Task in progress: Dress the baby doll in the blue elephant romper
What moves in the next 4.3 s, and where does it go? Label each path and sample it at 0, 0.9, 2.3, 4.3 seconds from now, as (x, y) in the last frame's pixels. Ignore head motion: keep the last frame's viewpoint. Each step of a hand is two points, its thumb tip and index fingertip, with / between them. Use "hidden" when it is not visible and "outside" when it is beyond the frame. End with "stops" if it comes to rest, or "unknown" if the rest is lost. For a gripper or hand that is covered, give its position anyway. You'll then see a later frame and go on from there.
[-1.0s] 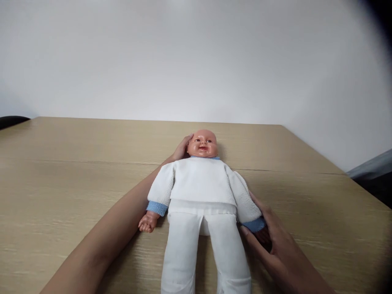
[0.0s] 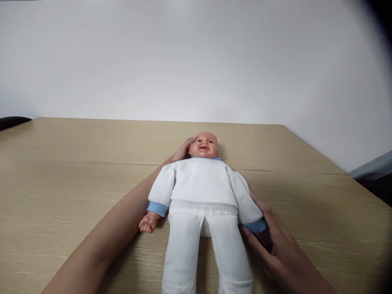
left hand: (197, 136)/(207, 141) (198, 136)/(208, 142) (185, 137)/(192, 139) unknown
right hand: (245, 230)/(248, 196) (244, 229)/(248, 195) (244, 218)/(248, 190) outside

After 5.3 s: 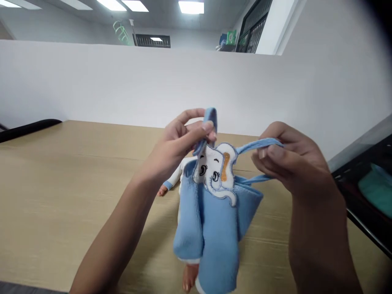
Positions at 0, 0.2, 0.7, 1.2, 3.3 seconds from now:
blue elephant romper: (213, 211) (214, 191) (220, 191) (218, 191) (210, 187)
left hand: (218, 123)/(212, 117) (195, 116)/(189, 114) (206, 149)/(217, 157) (222, 157)/(214, 154) (220, 179)/(226, 164)
right hand: (265, 143)/(262, 149) (286, 136)/(286, 148) (251, 129)/(257, 137) (248, 142)/(238, 134) unknown

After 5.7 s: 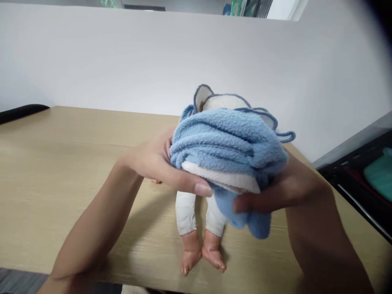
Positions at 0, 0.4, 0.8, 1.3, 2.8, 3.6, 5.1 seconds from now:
blue elephant romper: (228, 155) (229, 205) (209, 229) (207, 213) (194, 230) (207, 212) (214, 226)
left hand: (208, 191)/(204, 167) (210, 203)/(212, 179) (190, 225)/(188, 211) (192, 206)/(191, 199) (174, 230)/(174, 217) (174, 205)/(174, 183) (216, 222)/(229, 216)
right hand: (233, 214)/(208, 171) (233, 201)/(221, 172) (210, 230)/(205, 210) (210, 202)/(210, 197) (196, 240)/(190, 214) (219, 205)/(211, 190) (246, 256)/(232, 234)

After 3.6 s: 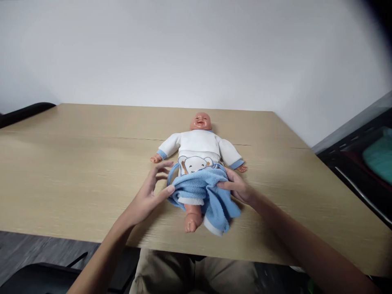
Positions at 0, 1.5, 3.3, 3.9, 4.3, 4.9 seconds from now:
blue elephant romper: (204, 190) (209, 201) (212, 185) (211, 181) (213, 181) (216, 213)
left hand: (174, 184)/(174, 166) (210, 196)/(223, 193) (197, 206)/(214, 195) (207, 187)/(214, 185) (216, 194)/(216, 184) (217, 212)/(221, 195)
right hand: (214, 185)/(208, 174) (235, 222)/(226, 209) unknown

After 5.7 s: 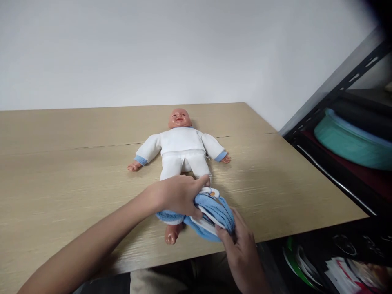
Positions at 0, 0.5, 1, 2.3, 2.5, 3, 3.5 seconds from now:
blue elephant romper: (203, 214) (201, 205) (193, 195) (187, 188) (187, 189) (187, 187) (186, 171)
left hand: (201, 216)/(207, 187) (201, 211)/(207, 182) (190, 205)/(197, 191) (165, 182)/(165, 182) (167, 182)/(168, 184) (163, 170)/(163, 174) (167, 147)/(162, 149)
right hand: (219, 222)/(215, 208) (215, 214)/(220, 196) (214, 200)/(213, 192) (204, 165)/(204, 166) (203, 163)/(201, 165) (206, 164)/(207, 167) (200, 147)/(201, 148)

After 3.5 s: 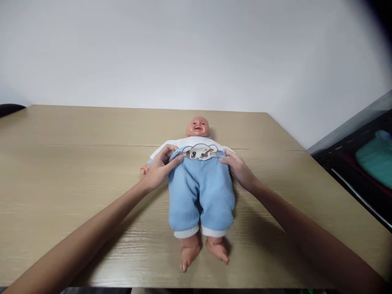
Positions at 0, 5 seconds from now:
left hand: (184, 156)/(179, 156) (176, 180)/(174, 178)

